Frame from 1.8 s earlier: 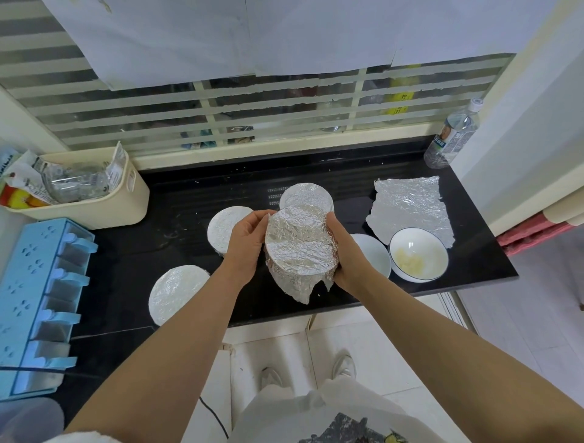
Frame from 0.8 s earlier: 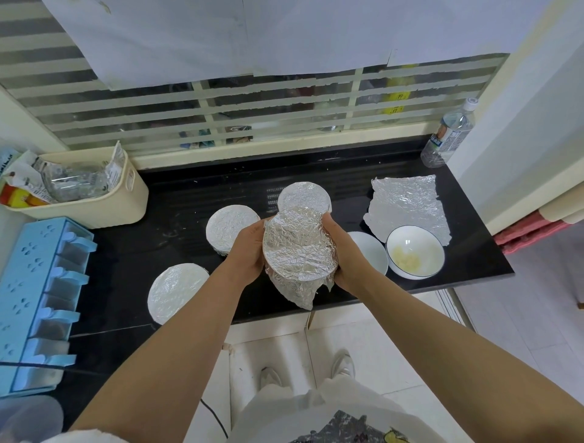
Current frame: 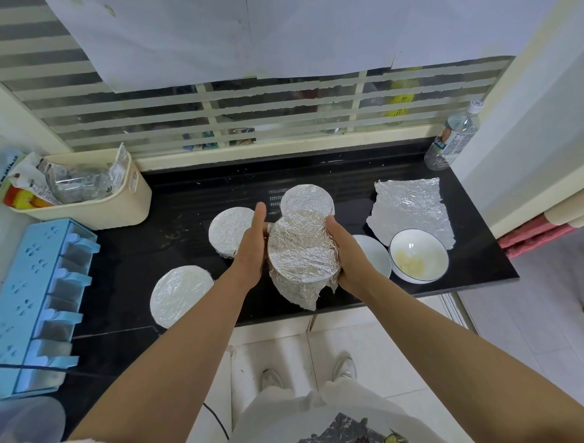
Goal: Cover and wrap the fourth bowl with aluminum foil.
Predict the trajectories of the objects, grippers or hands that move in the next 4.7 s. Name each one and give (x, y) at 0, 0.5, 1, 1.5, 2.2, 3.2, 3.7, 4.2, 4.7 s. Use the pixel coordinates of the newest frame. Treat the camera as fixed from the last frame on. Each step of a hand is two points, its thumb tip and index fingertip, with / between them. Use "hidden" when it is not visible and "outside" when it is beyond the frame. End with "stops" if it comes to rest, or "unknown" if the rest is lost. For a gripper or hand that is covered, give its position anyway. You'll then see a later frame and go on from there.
foil-covered bowl: (304, 248) (303, 246) (303, 250) (302, 242) (286, 231) (288, 231) (296, 235) (298, 238) (298, 247)
left hand: (268, 207)/(294, 234) (279, 215)/(299, 218) (274, 205)/(303, 223) (272, 210)/(298, 224) (250, 207)/(273, 214) (255, 202)/(266, 207) (269, 213)/(291, 215) (263, 215)/(279, 219) (277, 212)/(296, 217)
right hand: (326, 218)/(305, 223) (325, 216)/(305, 222) (322, 218)/(303, 226) (329, 213)/(309, 220) (319, 233)/(317, 228) (312, 217)/(302, 224) (326, 209)/(305, 225) (325, 209)/(305, 228) (314, 213)/(299, 234)

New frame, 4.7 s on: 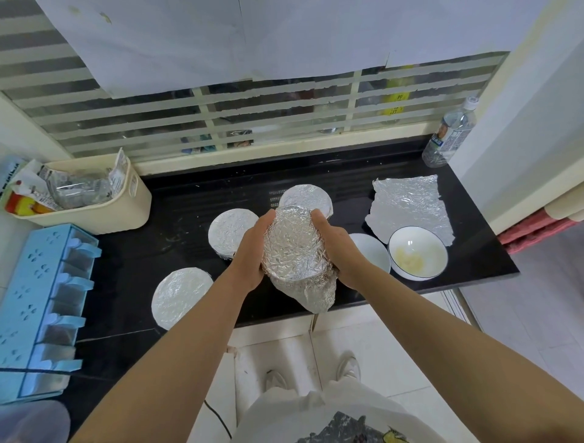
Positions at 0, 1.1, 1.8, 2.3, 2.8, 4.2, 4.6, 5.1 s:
foil-covered bowl: (297, 247) (265, 227) (267, 225) (277, 225) (281, 226) (295, 240) (294, 239) (299, 231)
left hand: (275, 212)/(294, 217) (229, 216)/(241, 226) (232, 215)/(245, 222) (241, 212)/(257, 217) (246, 211)/(259, 216) (263, 216)/(280, 224) (265, 215)/(281, 223) (252, 211)/(273, 223)
right hand: (311, 212)/(297, 234) (293, 255)/(301, 221) (305, 241)/(302, 238) (304, 241)/(304, 238) (308, 244)/(306, 240) (324, 208)/(302, 220) (323, 210)/(305, 219) (332, 212)/(317, 220)

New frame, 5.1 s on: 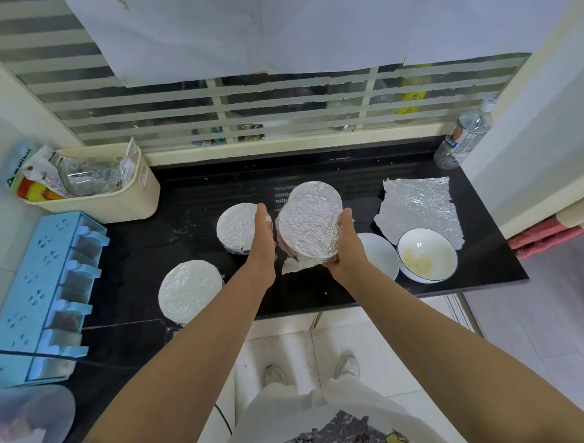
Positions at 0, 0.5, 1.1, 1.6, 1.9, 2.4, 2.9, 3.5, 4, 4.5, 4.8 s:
foil-covered bowl: (309, 228) (318, 222) (292, 243) (286, 250) (285, 257) (284, 272) (278, 277) (275, 280) (275, 278) stops
left hand: (264, 207)/(283, 219) (277, 216)/(312, 224) (255, 223)/(272, 233) (253, 241)/(269, 239) (254, 258)/(269, 249) (247, 277)/(265, 269) (249, 287)/(258, 277) (243, 284)/(249, 283) (240, 286)/(250, 280) (244, 282)/(239, 267) (248, 274)/(254, 262)
right hand: (343, 211)/(327, 218) (354, 207)/(347, 210) (319, 229)/(306, 230) (308, 243)/(298, 241) (323, 238)/(299, 241) (314, 246)/(292, 258) (299, 265)/(290, 267) (297, 271)/(289, 272) (303, 265)/(303, 273) (307, 271)/(303, 272) (302, 271)/(296, 271)

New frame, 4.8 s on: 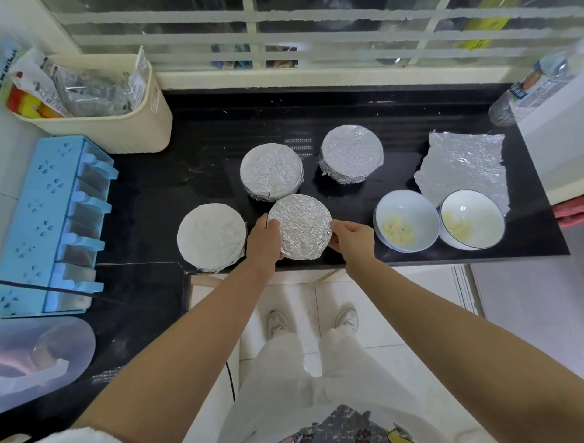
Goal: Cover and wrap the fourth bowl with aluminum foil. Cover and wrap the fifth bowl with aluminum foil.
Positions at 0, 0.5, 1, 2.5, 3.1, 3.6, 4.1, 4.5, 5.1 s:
pale blue-white bowl with garlic: (406, 221) (406, 221) (406, 221) (393, 223) (397, 223) (402, 229) (402, 223) (402, 223) (395, 225)
aluminum foil sheet: (464, 169) (464, 169) (464, 169) (466, 169) (419, 140) (412, 156) (381, 218) (386, 220) (380, 222)
aluminum foil sheet: hidden hidden hidden hidden (426, 147) (452, 141) (423, 146) stops
left hand: (275, 224)/(280, 211) (277, 217)/(269, 228) (309, 207)/(302, 196) (368, 222)/(360, 216) (370, 220)/(359, 215) (361, 215)/(354, 214) (338, 185)/(343, 179) (410, 243)/(379, 194) (406, 260)/(366, 196)
right hand: (332, 226)/(326, 225) (327, 228)/(321, 224) (359, 209)/(355, 196) (420, 194)/(427, 206) (462, 140)/(469, 120) (474, 149)/(465, 132) (442, 208)/(436, 205) (434, 209)/(438, 187) (395, 241)/(406, 197)

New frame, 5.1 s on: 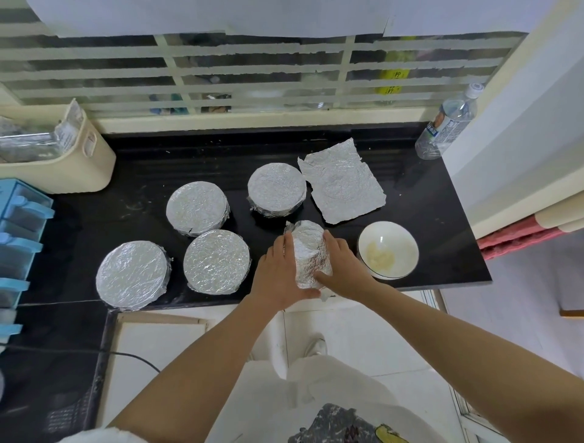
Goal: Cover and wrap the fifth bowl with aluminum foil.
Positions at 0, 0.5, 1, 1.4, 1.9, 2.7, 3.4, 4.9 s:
left hand: (323, 291)/(286, 229) (330, 297)/(307, 229) (326, 298)/(303, 230) (326, 298)/(304, 230) (332, 295)/(287, 233) (322, 292)/(291, 229) (322, 291)/(294, 229) (334, 267)/(313, 234)
right hand: (314, 273)/(326, 229) (315, 277)/(324, 230) (321, 299)/(311, 225) (318, 297)/(314, 225) (312, 297)/(315, 226) (323, 290)/(303, 223) (314, 298)/(312, 222) (339, 271)/(338, 284)

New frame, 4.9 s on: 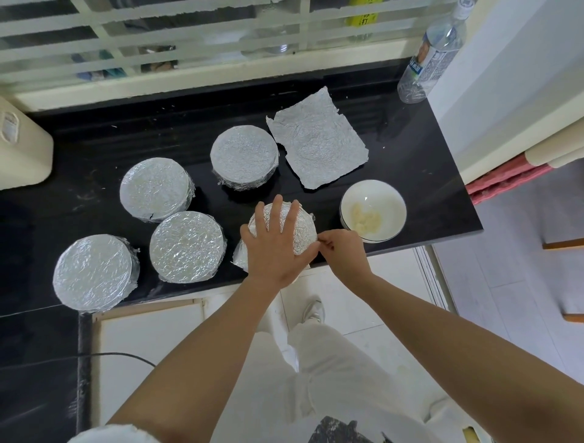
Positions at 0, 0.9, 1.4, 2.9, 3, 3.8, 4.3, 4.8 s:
pale blue-white bowl with garlic: (281, 236) (282, 236) (276, 238) (273, 240) (273, 240) (270, 251) stops
aluminum foil sheet: (281, 234) (282, 234) (276, 236) (273, 238) (273, 238) (270, 249) stops
left hand: (316, 238)/(291, 203) (316, 237)/(290, 206) (294, 220)/(256, 202) (310, 253)/(292, 212) (312, 254)/(291, 212) (306, 261)/(287, 218) stops
right hand: (323, 240)/(322, 256) (319, 260)/(306, 246) (307, 243)/(290, 218) (306, 244)/(300, 238) (305, 250)/(302, 235) (307, 236)/(293, 229) (299, 231)/(296, 231) (302, 241)/(294, 233)

